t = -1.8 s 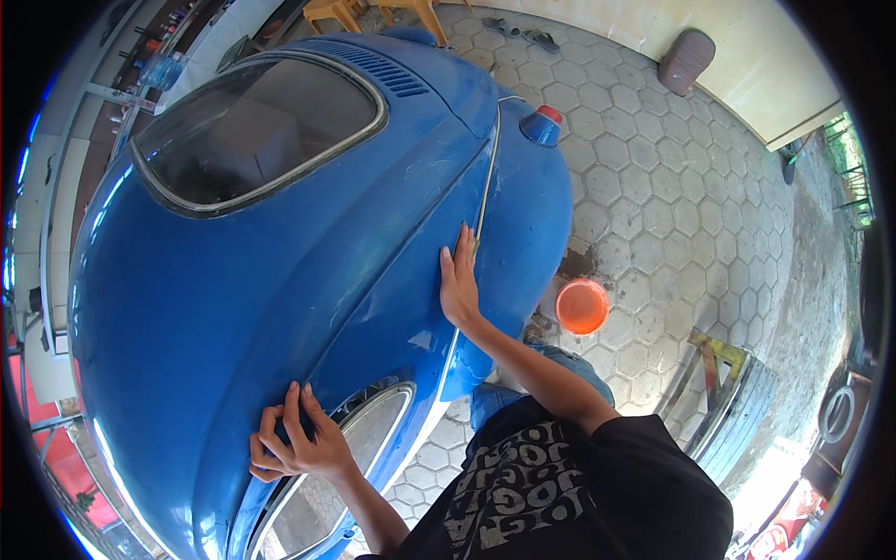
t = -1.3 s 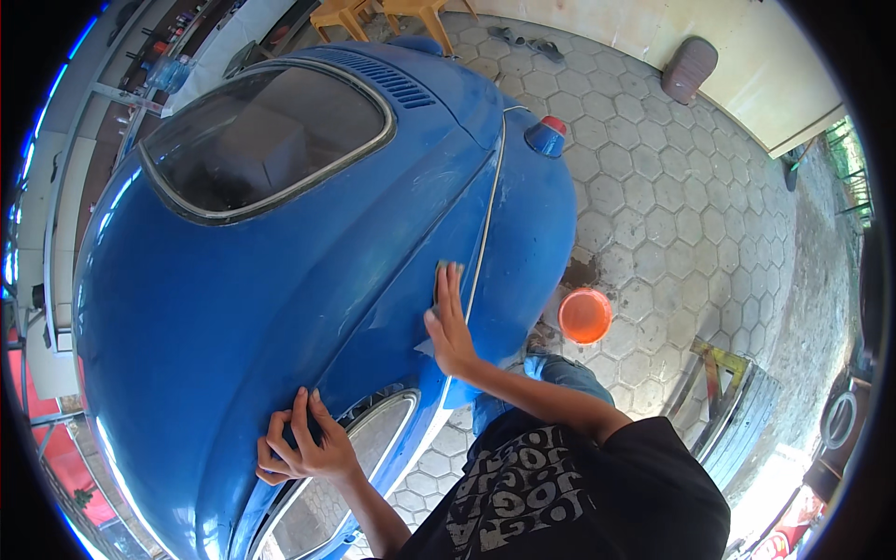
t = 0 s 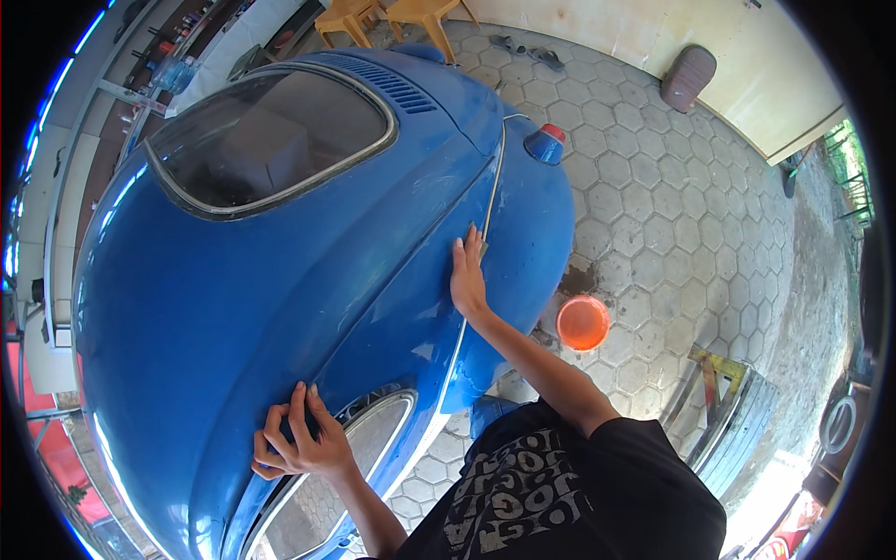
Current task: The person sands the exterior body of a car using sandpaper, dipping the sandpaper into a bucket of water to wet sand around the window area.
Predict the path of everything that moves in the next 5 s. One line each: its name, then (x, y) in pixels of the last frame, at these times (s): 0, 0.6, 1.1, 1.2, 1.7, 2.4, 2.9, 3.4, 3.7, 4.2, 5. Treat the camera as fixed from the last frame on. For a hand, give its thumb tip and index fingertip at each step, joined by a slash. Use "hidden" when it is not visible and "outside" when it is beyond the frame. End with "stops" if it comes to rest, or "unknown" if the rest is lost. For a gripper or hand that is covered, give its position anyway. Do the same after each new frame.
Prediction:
folded grey-green sandpaper: (476, 245) (450, 275) (463, 251) (429, 286) (473, 249) hidden hidden (448, 292) (436, 294) (466, 257) (427, 278)
right hand: (449, 251)/(470, 230) (440, 297)/(449, 261) (447, 258)/(466, 237) (410, 319)/(427, 273) (454, 254)/(473, 233) unknown

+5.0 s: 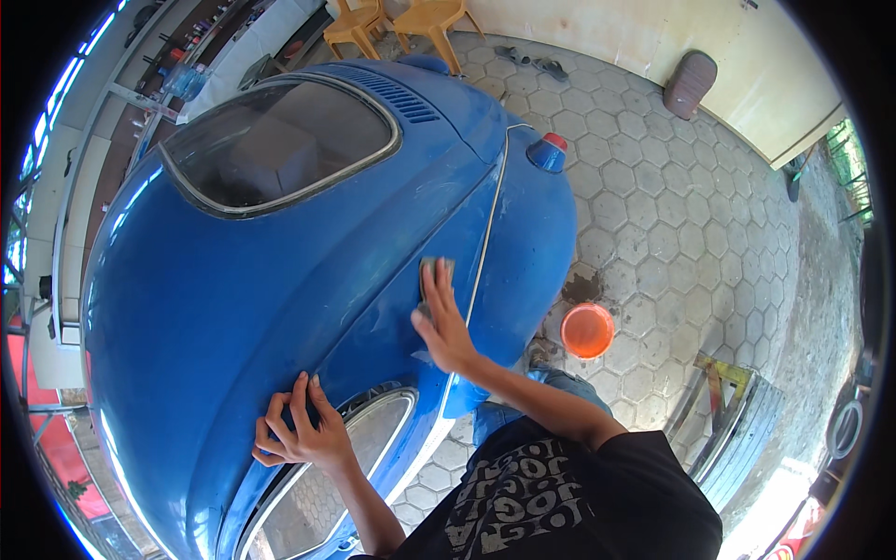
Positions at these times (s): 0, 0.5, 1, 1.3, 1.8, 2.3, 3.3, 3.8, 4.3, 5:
folded grey-green sandpaper: (434, 277) (452, 266) (468, 256) (482, 267) (441, 297) (478, 276) (469, 247) (468, 229) (475, 230) (482, 215)
left hand: (314, 378)/(300, 381) (316, 377)/(303, 379) (316, 374)/(304, 375) (315, 377)/(304, 379) (316, 379)/(302, 381) (318, 374)/(306, 376) (313, 382)/(300, 383) (382, 295)/(378, 290) (392, 289)/(389, 286) (390, 295)/(384, 292)

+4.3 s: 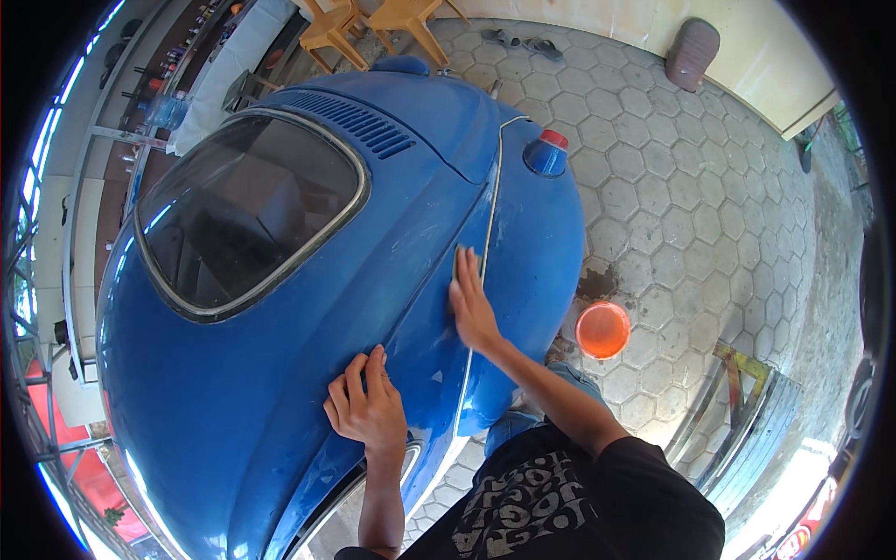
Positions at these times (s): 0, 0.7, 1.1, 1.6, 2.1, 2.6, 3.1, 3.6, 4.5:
folded grey-green sandpaper: (468, 265) (475, 241) (499, 215) (487, 227) (447, 325) (434, 348) (433, 336) (358, 427) (440, 351)
left hand: (381, 356)/(377, 352) (380, 361)/(373, 358) (386, 360)/(380, 356) (385, 358)/(379, 354) (380, 373)/(385, 360) (338, 486)/(330, 480) (333, 518)/(312, 519) (336, 508)/(318, 506) (340, 506)/(339, 504)
right hand: (447, 288)/(456, 253) (471, 238)/(479, 224) (480, 201)/(492, 192) (470, 223)/(482, 210) (433, 350)/(450, 313) (423, 375)/(429, 332) (415, 358)/(435, 309) (358, 471)/(344, 433) (429, 374)/(451, 332)

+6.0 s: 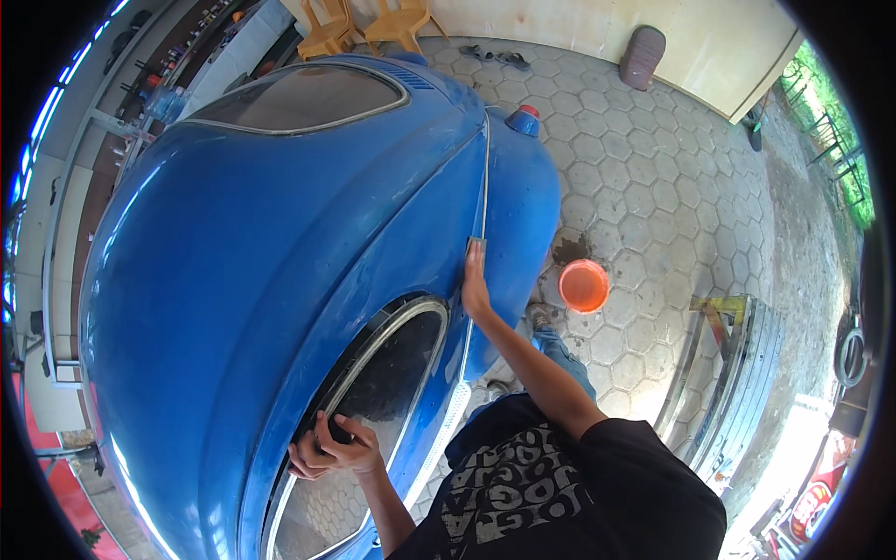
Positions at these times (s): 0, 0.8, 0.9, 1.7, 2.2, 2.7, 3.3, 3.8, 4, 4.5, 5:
folded grey-green sandpaper: (475, 251) (471, 275) (460, 314) (461, 334) (470, 315) (458, 341) (430, 408) (453, 353) (447, 358) (453, 368) (460, 311)
left hand: (335, 419)/(316, 416) (336, 421)/(319, 420) (336, 419)/(321, 419) (343, 414)/(325, 414) (360, 424)/(352, 412) (357, 446)/(347, 434) (345, 452)/(334, 440) unknown
right hand: (462, 270)/(472, 253) (466, 288)/(475, 270) (455, 317)/(464, 296) (456, 345)/(465, 323) (455, 357)/(464, 334) (448, 360)/(457, 333) (422, 426)/(430, 396) (443, 370)/(457, 344) (437, 381)/(449, 352) (443, 387)/(454, 359) (448, 337)/(460, 309)

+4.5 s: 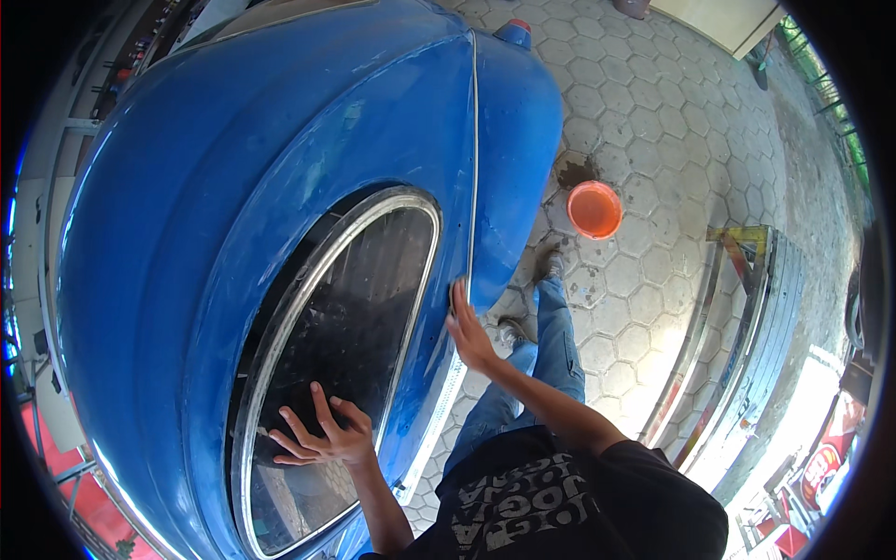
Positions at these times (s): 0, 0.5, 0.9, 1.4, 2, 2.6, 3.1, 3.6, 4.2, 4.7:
folded grey-green sandpaper: (458, 293) (461, 222) (462, 236) (441, 286) (445, 309) (432, 342) (435, 346) (428, 357) (420, 406) (429, 385)
left hand: (328, 397)/(311, 384) (329, 397)/(311, 383) (329, 397)/(314, 382) (328, 396)/(312, 382) (336, 393)/(326, 377) (424, 441)/(426, 432) (462, 445)/(463, 442) (491, 474)/(493, 467) (472, 475)/(475, 469) (451, 477)/(457, 473)
right hand: (448, 315)/(458, 282) (449, 253)/(462, 222) (455, 261)/(466, 232) (434, 317)/(444, 281) (428, 332)/(440, 294) (414, 375)/(427, 332) (424, 373)/(434, 334) (417, 380)/(424, 341) (414, 430)/(418, 392) (415, 398)/(435, 365)

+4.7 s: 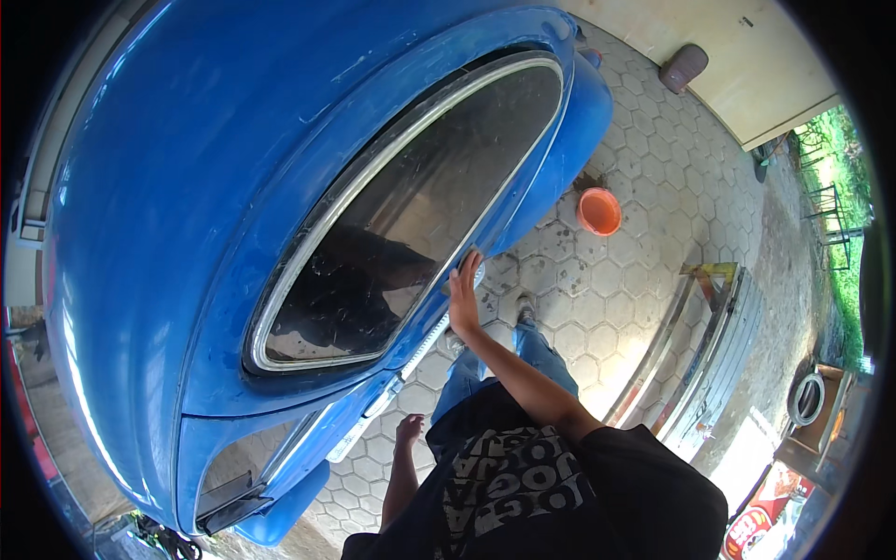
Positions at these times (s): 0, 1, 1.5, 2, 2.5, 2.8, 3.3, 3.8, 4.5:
folded grey-green sandpaper: (469, 265) (445, 272) (463, 256) (472, 236) (452, 273) (462, 260) (460, 262) (474, 247) (474, 243)
left hand: (417, 419)/(424, 416) (421, 403)/(425, 400) (429, 405)/(432, 401) (432, 422)/(437, 416) (428, 398)/(434, 396) (431, 407)/(435, 404) (432, 406)/(434, 402) (426, 413)/(431, 409) (423, 400)/(427, 397)
right hand: (456, 269)/(475, 252) (443, 272)/(451, 246) (458, 263)/(466, 237) (464, 242)/(479, 224) (450, 274)/(459, 249) (452, 270)/(464, 244) (455, 263)/(465, 243) (458, 254)/(473, 236) (460, 250)/(472, 232)

